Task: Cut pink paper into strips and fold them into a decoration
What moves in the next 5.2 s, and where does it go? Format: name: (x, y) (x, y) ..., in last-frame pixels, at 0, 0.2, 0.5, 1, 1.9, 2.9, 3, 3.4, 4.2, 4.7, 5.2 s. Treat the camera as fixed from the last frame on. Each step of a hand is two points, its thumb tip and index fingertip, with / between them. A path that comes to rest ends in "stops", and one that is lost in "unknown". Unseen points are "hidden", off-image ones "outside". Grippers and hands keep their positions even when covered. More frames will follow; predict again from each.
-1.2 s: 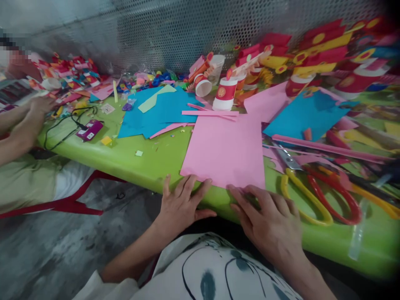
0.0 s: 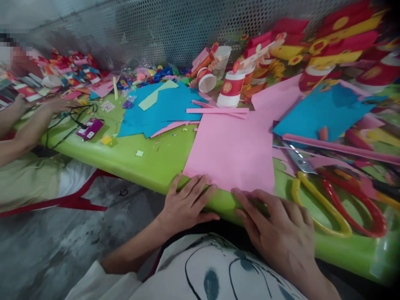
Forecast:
left hand: (218, 217)/(215, 186) (215, 214)/(212, 183) (211, 209)/(205, 179) (201, 204)/(190, 172) (191, 189)/(198, 173) (186, 180)/(193, 170) (186, 178)/(192, 172) (186, 173)/(190, 172) (185, 166)/(182, 172) (187, 166)/(182, 173) (185, 166)/(185, 163)
right hand: (241, 206)/(237, 191) (241, 206)/(236, 190) (241, 206)/(238, 191) (241, 206)/(238, 190) (258, 210)/(256, 198) (286, 206)/(264, 194) (284, 204)/(266, 193) (274, 197)/(268, 193) (272, 185)/(269, 186) (269, 183)/(270, 186) (266, 183)/(270, 184)

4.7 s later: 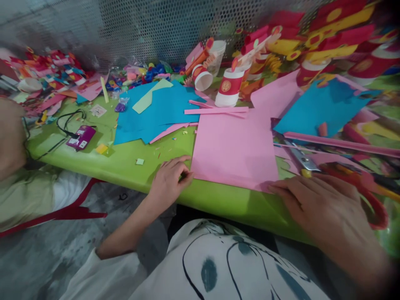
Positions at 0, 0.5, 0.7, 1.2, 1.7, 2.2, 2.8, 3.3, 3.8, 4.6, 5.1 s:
left hand: (191, 173)/(187, 180) (189, 172)/(189, 170) (189, 175)/(197, 176) (220, 202)/(226, 184) (230, 213)/(220, 180) (240, 221)/(224, 183) (231, 223)/(251, 186) (232, 221)/(251, 185) (229, 220)/(258, 184) (228, 217)/(253, 183) (229, 219)/(251, 183)
right hand: (277, 186)/(277, 187) (275, 185)/(276, 184) (275, 184)/(276, 185) (275, 185)/(275, 185) (275, 185)/(274, 185) (277, 184)/(274, 185) (282, 184)/(274, 186) (287, 188)/(280, 194) (308, 186)/(285, 181) (279, 183)/(268, 185) (285, 184)/(278, 189)

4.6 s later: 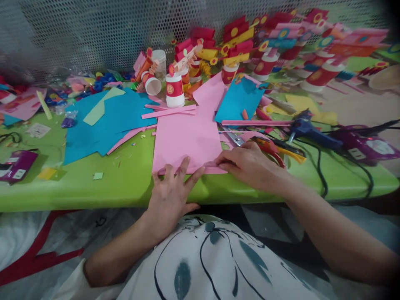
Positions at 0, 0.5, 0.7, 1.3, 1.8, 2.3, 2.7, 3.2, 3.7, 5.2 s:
left hand: (194, 203)/(204, 166) (195, 204)/(203, 167) (194, 203)/(204, 166) (194, 203)/(193, 166) (192, 202)/(176, 165) (173, 199)/(156, 164) (204, 200)/(199, 170) (204, 198)/(200, 172) (204, 197)/(199, 170) (154, 171)/(155, 174)
right hand: (222, 162)/(217, 166) (226, 161)/(224, 166) (225, 167)/(220, 167) (229, 179)/(217, 169) (234, 179)/(217, 169) (234, 179)/(211, 168) (232, 180)/(215, 171) (203, 186)/(199, 170) (234, 185)/(229, 173) (218, 165)/(216, 165)

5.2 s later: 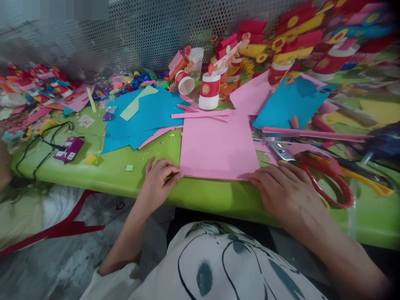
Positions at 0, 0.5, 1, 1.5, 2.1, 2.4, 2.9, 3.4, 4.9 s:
left hand: (181, 173)/(180, 176) (181, 172)/(177, 177) (182, 172)/(175, 178) (180, 172)/(176, 170) (196, 178)/(201, 180) (210, 179)/(222, 169) (208, 179)/(221, 169) (210, 180)/(225, 168) (236, 198)/(236, 171)
right hand: (253, 178)/(251, 177) (251, 172)/(251, 174) (251, 171)/(252, 173) (251, 170)/(253, 173) (257, 172)/(254, 172) (255, 172)/(252, 173) (258, 168)/(252, 172) (260, 172)/(256, 174) (237, 204)/(243, 175)

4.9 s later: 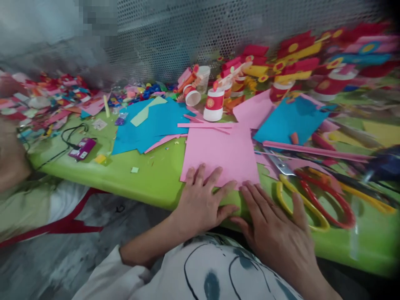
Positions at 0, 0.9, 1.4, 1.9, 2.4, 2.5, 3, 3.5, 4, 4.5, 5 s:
large pink paper sheet: (220, 152) (220, 154) (224, 154) (224, 151) (225, 150) (233, 145) (229, 150) (227, 146) (228, 146) (228, 145) (233, 144)
left hand: (234, 208)/(236, 181) (185, 191)/(180, 168) (208, 187)/(223, 180) (207, 178)/(213, 164) (242, 185)/(247, 185) (241, 179)/(247, 181) (234, 188)/(236, 189) (228, 184)/(235, 184) (230, 183)/(233, 184) (229, 176)/(224, 175) (241, 181)/(232, 175)
right hand: (235, 214)/(241, 185) (235, 213)/(242, 185) (244, 208)/(247, 185) (258, 177)/(259, 160) (262, 180)/(262, 164) (265, 179)/(272, 161) (256, 184)/(252, 168) (262, 180)/(257, 175) (261, 180)/(256, 172) (261, 180)/(256, 172) (263, 181)/(254, 172)

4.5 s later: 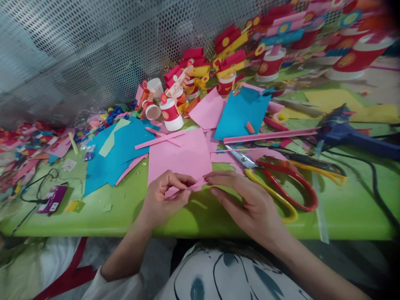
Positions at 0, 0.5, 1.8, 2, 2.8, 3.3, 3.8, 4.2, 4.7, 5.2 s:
large pink paper sheet: (179, 161) (180, 161) (179, 161) (179, 161) (178, 163) (175, 170) (176, 171) (175, 176) (174, 181) (174, 182)
left hand: (190, 191)/(184, 192) (196, 197)/(188, 192) (193, 186)/(192, 185) (192, 184)/(189, 184) (196, 187)/(194, 186) (205, 197)/(204, 190) (196, 200)/(190, 189) (163, 208)/(163, 209) (159, 221)/(161, 217) (149, 226)/(155, 218)
right hand: (216, 189)/(206, 184) (217, 191)/(203, 186) (213, 192)/(201, 185) (215, 192)/(200, 187) (212, 190)/(204, 183) (210, 192)/(204, 186) (213, 197)/(206, 191) (213, 200)/(209, 196) (217, 208)/(210, 204) (220, 218)/(205, 209)

